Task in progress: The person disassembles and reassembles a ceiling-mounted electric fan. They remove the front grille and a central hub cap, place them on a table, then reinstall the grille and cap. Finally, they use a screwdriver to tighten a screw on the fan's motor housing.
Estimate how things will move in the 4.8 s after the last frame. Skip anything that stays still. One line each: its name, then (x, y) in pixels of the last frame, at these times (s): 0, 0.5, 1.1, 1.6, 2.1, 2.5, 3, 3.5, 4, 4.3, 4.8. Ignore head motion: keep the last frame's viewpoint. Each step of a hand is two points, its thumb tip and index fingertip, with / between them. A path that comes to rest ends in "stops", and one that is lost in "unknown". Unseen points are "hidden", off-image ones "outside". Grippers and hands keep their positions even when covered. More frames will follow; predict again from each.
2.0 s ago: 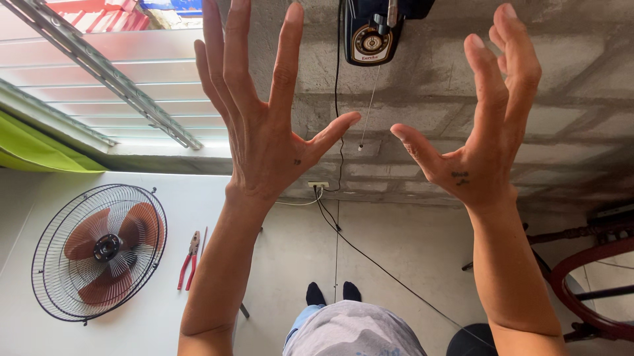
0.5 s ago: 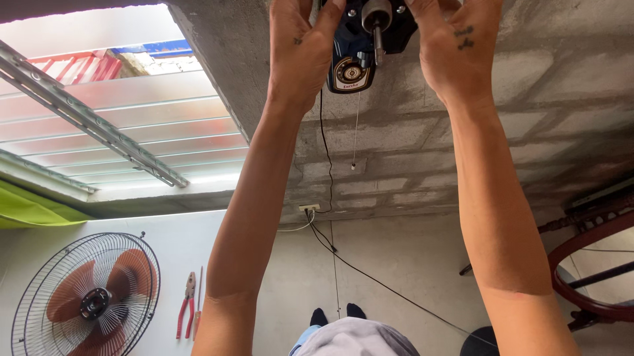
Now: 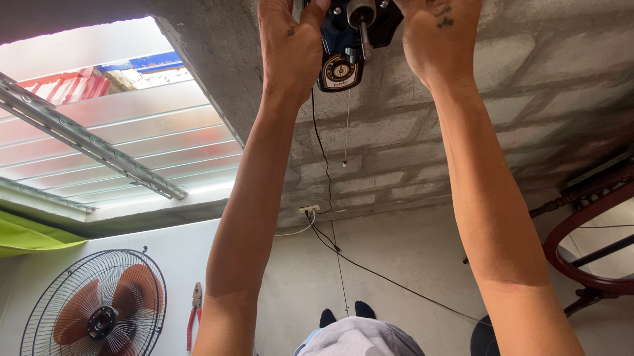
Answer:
black fan motor housing: (362, 16) (355, 10) (352, 17) (351, 21) (355, 19) (355, 22) (355, 23) (353, 28) stops
left hand: outside (321, 12)/outside (307, 6)/(310, 9) (308, 6)/(311, 8) (312, 8)/(307, 7) outside/(306, 3) (299, 2)/(298, 9) (293, 10)/(288, 43) (296, 20)/(293, 49) (311, 12)/(299, 32) (311, 9)/(307, 35)

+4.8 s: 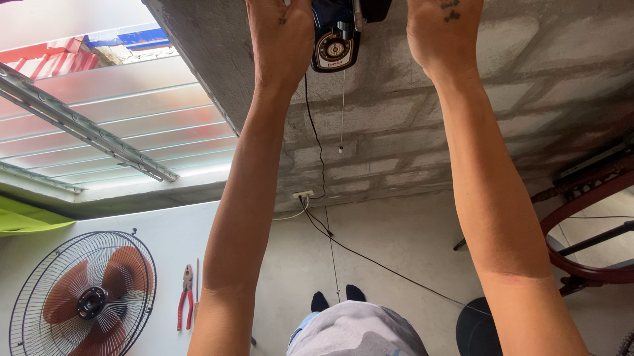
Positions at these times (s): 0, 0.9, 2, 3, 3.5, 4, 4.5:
left hand: outside/(300, 11) (308, 2)/outside (320, 9)/outside (324, 13)/(307, 13) (335, 7)/outside outside outside
right hand: outside/(422, 23) outside (370, 8)/outside (373, 14)/outside outside outside outside/(428, 23)

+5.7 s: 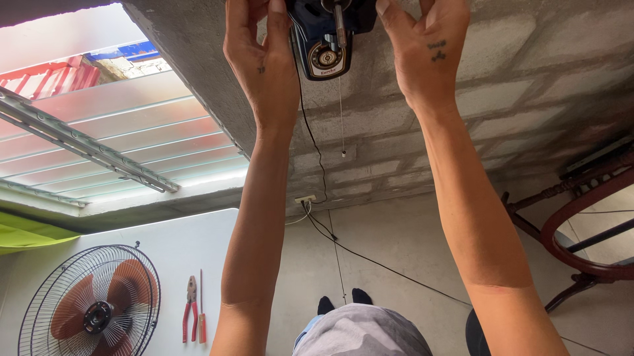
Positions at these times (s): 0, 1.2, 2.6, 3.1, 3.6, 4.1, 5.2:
red-handled screwdriver: (202, 308) (202, 308) (202, 308) (202, 308) (206, 309) (220, 300) (220, 302)
left hand: (280, 2)/outside (322, 94)/(314, 87) outside outside (182, 344)/(169, 342) (200, 329)/(192, 329) (196, 328)/(191, 331)

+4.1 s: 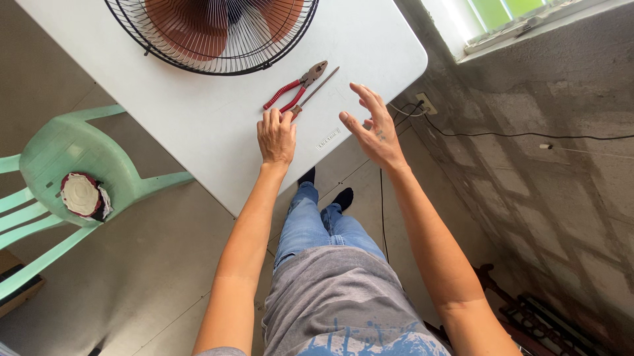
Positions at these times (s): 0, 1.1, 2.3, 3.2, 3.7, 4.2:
red-handled screwdriver: (308, 98) (316, 108) (627, 215) outside outside outside
left hand: (296, 127)/(291, 120) (308, 137)/(302, 133) outside unknown
right hand: (340, 118)/(351, 87) (335, 139)/(342, 119) outside unknown

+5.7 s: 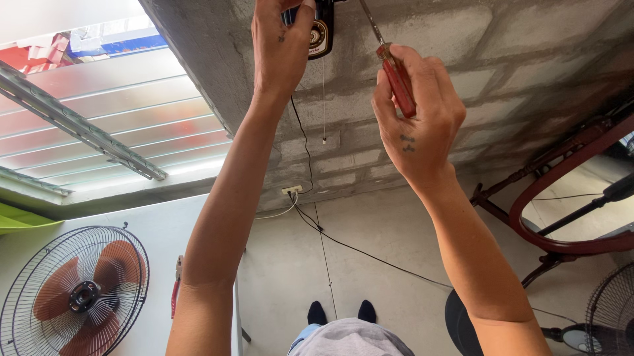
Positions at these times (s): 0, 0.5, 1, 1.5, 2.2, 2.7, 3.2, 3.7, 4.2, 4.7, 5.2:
red-handled screwdriver: (382, 45) (382, 40) (362, 41) (367, 31) (362, 32) (355, 32) (350, 33) (354, 27) (349, 23) (354, 27) (349, 28)
black fan motor housing: (309, 3) (304, 2) outside outside outside outside outside outside outside stops
left hand: (309, 1)/outside outside (314, 4)/outside outside outside outside outside outside outside outside outside
right hand: (384, 71)/(393, 51) (380, 65)/(390, 45) (356, 70)/(364, 46) (360, 58)/(389, 27) (359, 51)/(371, 37) (342, 54)/(360, 35) (341, 57)/(352, 35) (333, 63)/(336, 56) (325, 77)/(346, 88) (332, 67)/(347, 86) (321, 80)/(349, 95)

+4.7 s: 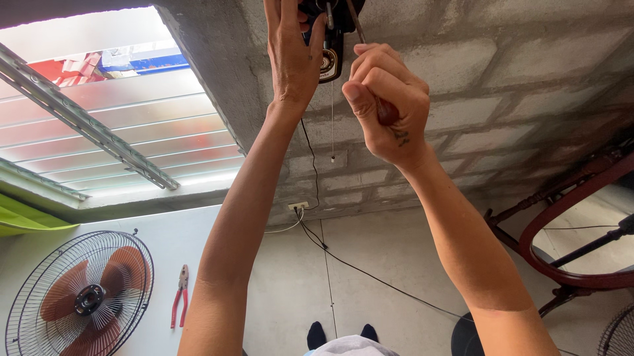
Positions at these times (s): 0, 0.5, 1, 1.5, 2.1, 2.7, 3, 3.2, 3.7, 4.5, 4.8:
red-handled screwdriver: (366, 53) (361, 55) (360, 54) (352, 60) (353, 62) (357, 65) (357, 62) (358, 61) (359, 58) stops
left hand: (322, 16)/outside (317, 16)/outside (305, 16)/outside (304, 20)/outside (311, 34)/(301, 15) (345, 70)/(365, 87) (348, 71)/(366, 91) (350, 68)/(367, 89) (345, 58)/(370, 78) (351, 57)/(377, 58) (352, 60)/(377, 54)
right hand: (342, 88)/(356, 107) (332, 99)/(358, 116) (328, 103)/(359, 118) (319, 121)/(357, 125) (322, 105)/(339, 97) (322, 104)/(345, 53) (340, 126)/(378, 81) (345, 115)/(367, 92) (360, 94)/(343, 90) (347, 115)/(347, 97) (338, 126)/(373, 101)

